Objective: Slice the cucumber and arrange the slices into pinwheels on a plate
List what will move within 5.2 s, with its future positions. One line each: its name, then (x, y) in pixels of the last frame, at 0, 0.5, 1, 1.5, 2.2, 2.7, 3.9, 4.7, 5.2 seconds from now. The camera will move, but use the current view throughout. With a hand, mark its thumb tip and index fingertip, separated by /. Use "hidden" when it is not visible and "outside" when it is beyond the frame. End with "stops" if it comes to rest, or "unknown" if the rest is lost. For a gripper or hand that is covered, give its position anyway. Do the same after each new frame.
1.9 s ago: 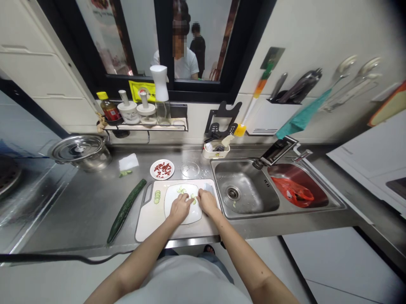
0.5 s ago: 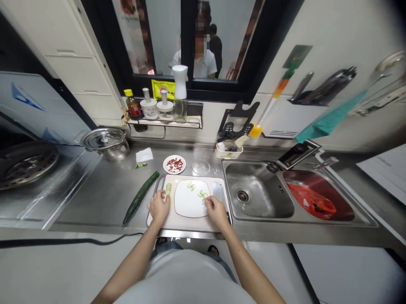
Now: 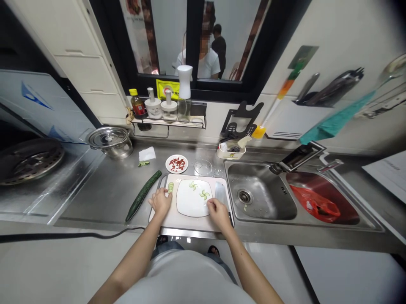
thin cucumber slice: (170, 191) (178, 191) (190, 190) (194, 189) (194, 186) (194, 185) (194, 199) (193, 207) (193, 207)
right hand: (209, 202)/(207, 205) (207, 200)/(205, 202) (197, 190)/(195, 188) (197, 188)/(195, 191) (198, 191)/(195, 190) (198, 189)/(196, 191) (197, 200)/(195, 203) (196, 206)/(195, 208) (195, 206)/(194, 207)

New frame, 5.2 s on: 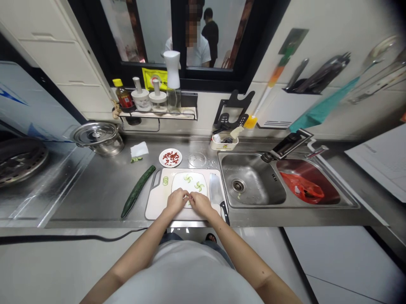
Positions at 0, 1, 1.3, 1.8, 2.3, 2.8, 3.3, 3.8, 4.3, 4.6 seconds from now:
thin cucumber slice: (166, 182) (166, 182) (166, 182) (166, 182) (166, 182) (165, 183) (165, 182) (170, 181) (185, 181) (186, 183)
left hand: (187, 197)/(189, 196) (187, 197)/(188, 196) (186, 197)/(188, 196) (186, 197)/(188, 196) (187, 196)/(188, 196) (166, 184)/(162, 181) (165, 182)/(163, 182) (171, 181)/(168, 181) (183, 182)/(181, 180) (186, 182)/(184, 178)
right hand: (190, 198)/(190, 199) (191, 201)/(189, 201) (191, 201)/(189, 200) (192, 201)/(191, 202) (192, 201)/(191, 202) (193, 198)/(192, 199) (194, 198)/(192, 199) (194, 196)/(192, 198) (191, 183)/(189, 180) (189, 182)/(188, 184)

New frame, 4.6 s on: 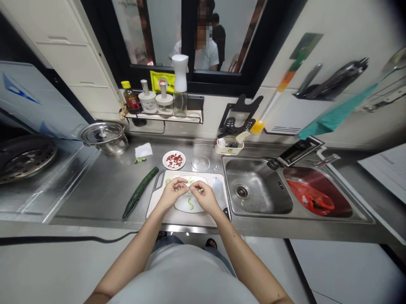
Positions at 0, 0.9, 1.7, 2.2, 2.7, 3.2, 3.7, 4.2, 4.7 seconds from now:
thin cucumber slice: (189, 187) (190, 188) (189, 185) (190, 186) (191, 187) (191, 189) (191, 200) (189, 204) (191, 205)
left hand: (189, 187)/(186, 183) (190, 186)/(188, 179) (190, 188)/(187, 177) (189, 188)/(189, 178) (189, 188)/(189, 183) (190, 190)/(188, 188) (187, 200)/(188, 199) (185, 204)/(188, 204) (187, 205)/(189, 205)
right hand: (192, 187)/(190, 188) (193, 187)/(191, 190) (193, 188)/(192, 191) (193, 189)/(192, 191) (193, 188)/(193, 189) (196, 188)/(194, 188) (195, 197)/(193, 198) (193, 200)/(192, 202) (193, 200)/(193, 202)

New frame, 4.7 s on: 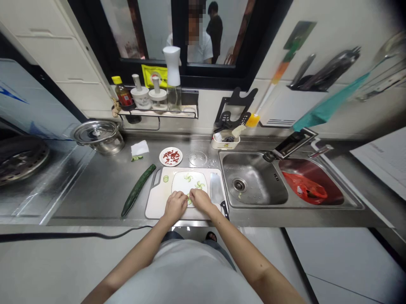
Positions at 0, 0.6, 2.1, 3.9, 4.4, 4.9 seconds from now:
thin cucumber slice: (166, 180) (166, 180) (166, 180) (166, 178) (181, 176) (186, 178)
left hand: (185, 200)/(188, 200) (188, 204)/(190, 199) (190, 202)/(189, 202) (168, 178)/(167, 178) (181, 176)/(176, 172) (184, 176)/(181, 171)
right hand: (192, 195)/(191, 197) (192, 195)/(191, 197) (195, 197)/(194, 197) (198, 194)/(196, 197) (194, 178)/(192, 178) (190, 178)/(189, 180)

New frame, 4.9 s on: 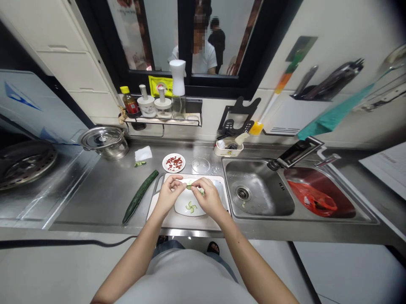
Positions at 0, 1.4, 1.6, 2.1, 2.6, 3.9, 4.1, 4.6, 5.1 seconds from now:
thin cucumber slice: (189, 187) (188, 187) (187, 187) (186, 187) (183, 191) stops
left hand: (187, 184)/(184, 179) (188, 186)/(183, 176) (188, 186)/(183, 176) (186, 187)/(183, 177) (183, 189)/(181, 183) (179, 191)/(181, 189) stops
right hand: (193, 187)/(191, 189) (191, 190)/(188, 193) (190, 189)/(189, 193) (188, 189)/(188, 192) (186, 192)/(185, 194) stops

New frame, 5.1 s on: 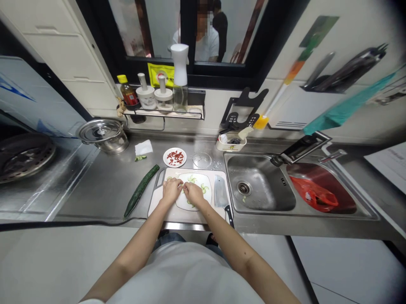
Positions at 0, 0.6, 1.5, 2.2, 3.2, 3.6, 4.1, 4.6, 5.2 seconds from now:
thin cucumber slice: hidden hidden (169, 179) (169, 180) (178, 177) (187, 179) stops
left hand: (182, 185)/(182, 184) (181, 185)/(181, 185) (169, 185)/(169, 182) (169, 181)/(167, 178) (179, 177)/(174, 176) (186, 179)/(182, 173) (186, 176)/(187, 176) (189, 181)/(187, 173) (190, 184)/(186, 172)
right hand: (185, 187)/(184, 188) (185, 189)/(183, 189) (191, 198)/(187, 199) (196, 199)/(193, 201) (197, 196)/(194, 198) (199, 179)/(197, 177) (195, 176)/(194, 179) (194, 180)/(193, 183) (191, 184)/(191, 187)

